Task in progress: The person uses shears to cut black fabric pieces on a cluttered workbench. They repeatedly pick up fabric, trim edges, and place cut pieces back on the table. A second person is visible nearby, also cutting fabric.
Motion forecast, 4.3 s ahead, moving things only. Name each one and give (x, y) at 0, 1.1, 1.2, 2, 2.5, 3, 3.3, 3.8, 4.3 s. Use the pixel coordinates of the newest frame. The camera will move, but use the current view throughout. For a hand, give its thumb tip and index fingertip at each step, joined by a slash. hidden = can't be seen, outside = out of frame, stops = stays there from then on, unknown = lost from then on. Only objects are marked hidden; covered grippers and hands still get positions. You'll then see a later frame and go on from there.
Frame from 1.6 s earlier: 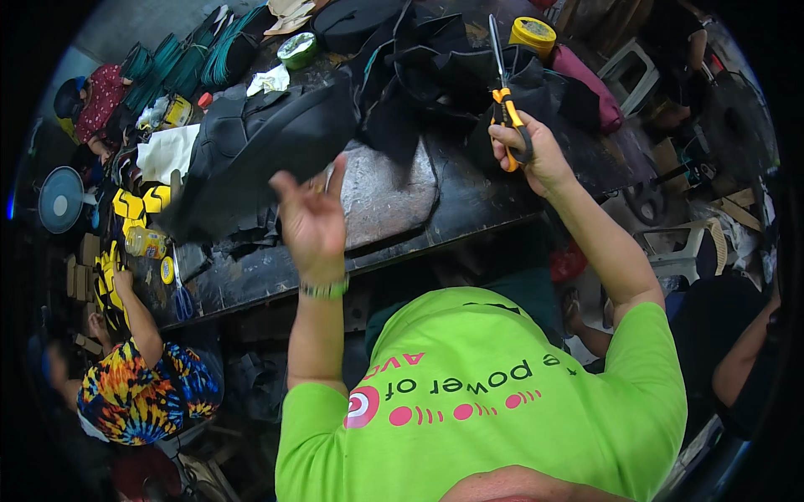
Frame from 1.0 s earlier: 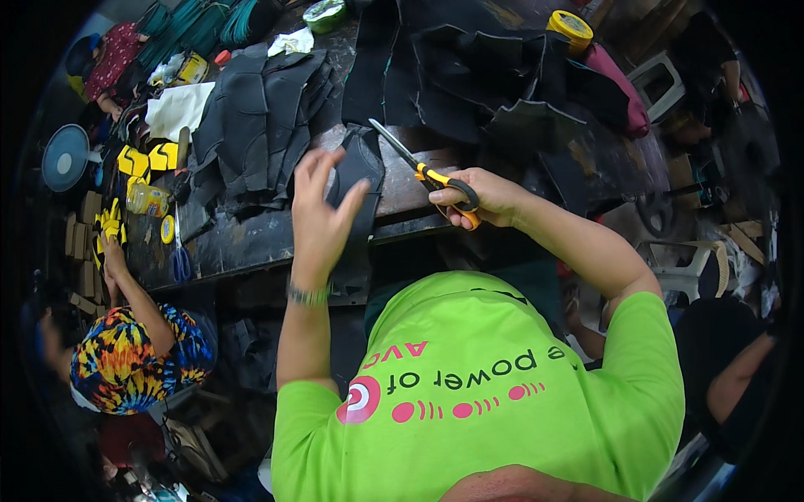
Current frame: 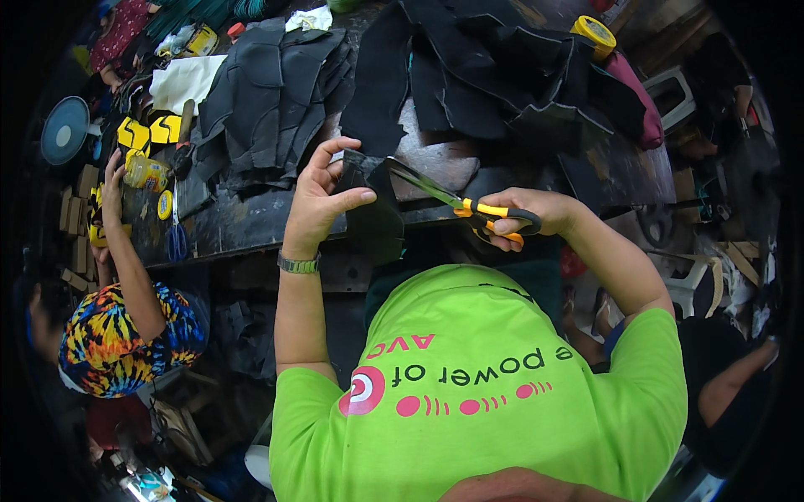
orange and black shears: (462, 206) (451, 221) (452, 220) (497, 120) (551, 59) (452, 138) (452, 109) (470, 120) (481, 145)
black fabric piece: (372, 205) (395, 223) (399, 224) (438, 229) (409, 190) (254, 62) (237, 74) stops
black fabric piece: (377, 82) (377, 82) (377, 82) (377, 82) (377, 82) (377, 82) (377, 82) (414, 96) (408, 208)
left hand: (374, 195)/(357, 143) (404, 227)/(393, 161) (408, 223)/(391, 158) (422, 199)/(432, 186) (355, 274)/(332, 246) (254, 60)/(229, 46) (350, 63)/(332, 35) (392, 71)/(404, 64) (371, 131)/(394, 122)
right hand: (491, 230)/(475, 230) (479, 244)/(462, 244) (477, 248)/(468, 245) (468, 190)/(471, 150) (507, 135)/(503, 101) (445, 183)/(455, 167) (446, 154)/(457, 145) (463, 153)/(471, 153) (476, 188)/(479, 177)

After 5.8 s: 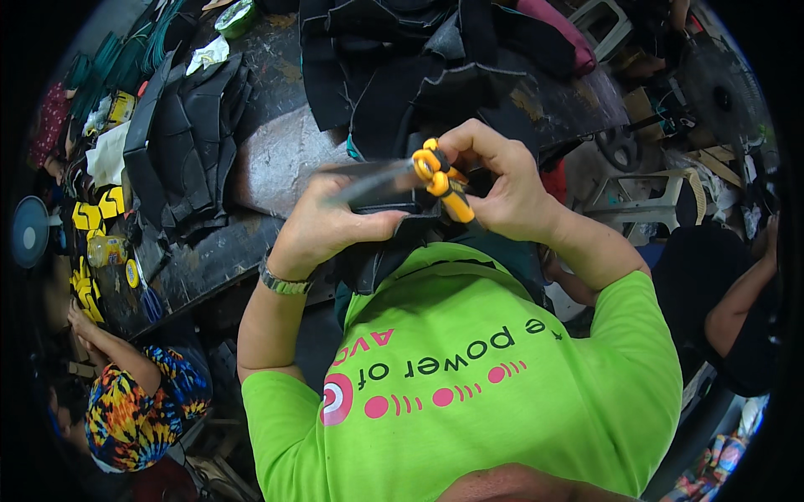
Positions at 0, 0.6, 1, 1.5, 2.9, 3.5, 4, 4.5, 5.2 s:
orange and black shears: (425, 167) (443, 131) (444, 120) (476, 240) (499, 242) (499, 233) (483, 218) (455, 197) (453, 55)
black fabric piece: (383, 226) (416, 219) (400, 230) (354, 215) (385, 191) (384, 191) (395, 190) (384, 186) (391, 167)
left hand: (404, 215)/(406, 181) (443, 216)/(432, 195) (403, 232)/(424, 198) (349, 222)/(367, 179) (383, 202)/(400, 161) (378, 201)/(395, 162) (387, 196)/(402, 158) (382, 186)/(388, 148) (371, 146)/(327, 89)
right hand: (445, 197)/(445, 161) (452, 195)/(460, 164) (444, 185)/(447, 149) (503, 294)/(485, 261) (518, 288)/(507, 265) (522, 282)/(506, 259) (500, 268)/(493, 245) (466, 245)/(461, 230) (401, 119)/(427, 74)

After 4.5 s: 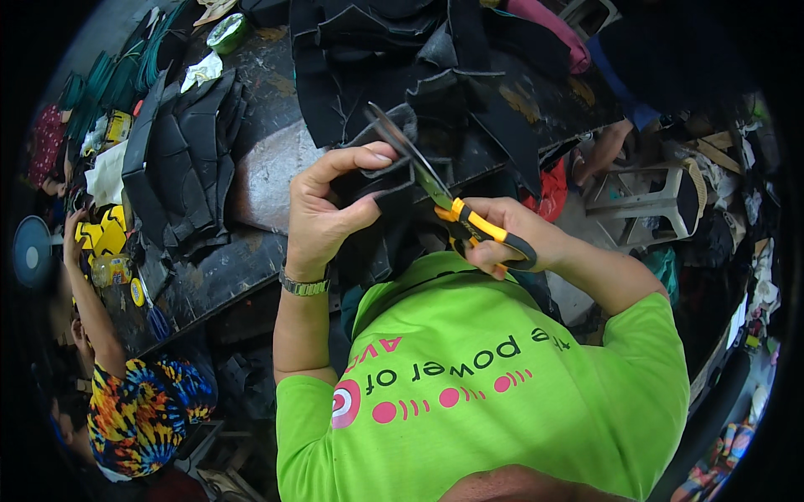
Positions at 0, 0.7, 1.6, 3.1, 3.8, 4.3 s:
orange and black shears: (452, 207) (443, 65) (452, 58) (417, 151) (482, 66) (416, 92)
black fabric piece: (381, 201) (387, 183) (392, 187) (138, 172) stops
black fabric piece: hidden hidden hidden (361, 154) (293, 109) (338, 152)
left hand: (379, 201)/(383, 162) (366, 162)/(319, 106) (377, 167)/(316, 107) (200, 122)/(174, 92) (240, 174)/(270, 145) (304, 158)/(377, 140)
right hand: (465, 256)/(461, 240) (394, 133)/(417, 86) (413, 145)/(423, 95) (424, 204)/(427, 177) (463, 103)/(477, 90) (403, 134)/(416, 121)

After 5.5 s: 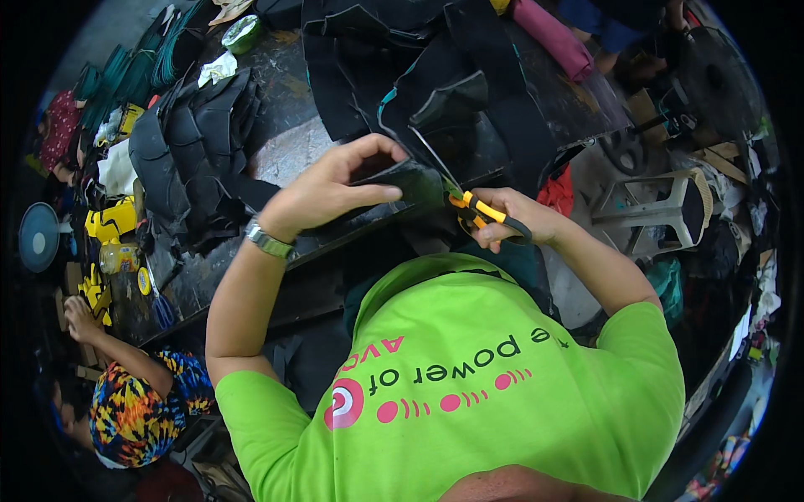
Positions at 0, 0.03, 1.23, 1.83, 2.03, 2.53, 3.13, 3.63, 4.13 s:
orange and black shears: (459, 198) (460, 195) (447, 74) (420, 113) (452, 101) (474, 130) (448, 218) (422, 198) (445, 102)
black fabric piece: (396, 191) (400, 192) (400, 168) (445, 202) (434, 192) (382, 234) (357, 247) (350, 244) (378, 198)
left hand: (392, 188)/(402, 166) (398, 187)/(405, 166) (411, 180)/(409, 168) (447, 196)/(442, 162) (436, 190)/(435, 167) (391, 192)/(420, 149) (338, 195)/(366, 154) (326, 201)/(346, 163) (364, 175)/(361, 134)
right hand: (477, 236)/(463, 220) (479, 233)/(464, 217) (440, 153)/(445, 110) (440, 161)/(456, 133) (452, 160)/(464, 132) (471, 191)/(473, 166) (469, 257)/(458, 241) (441, 240)/(443, 219) (413, 176)/(421, 129)

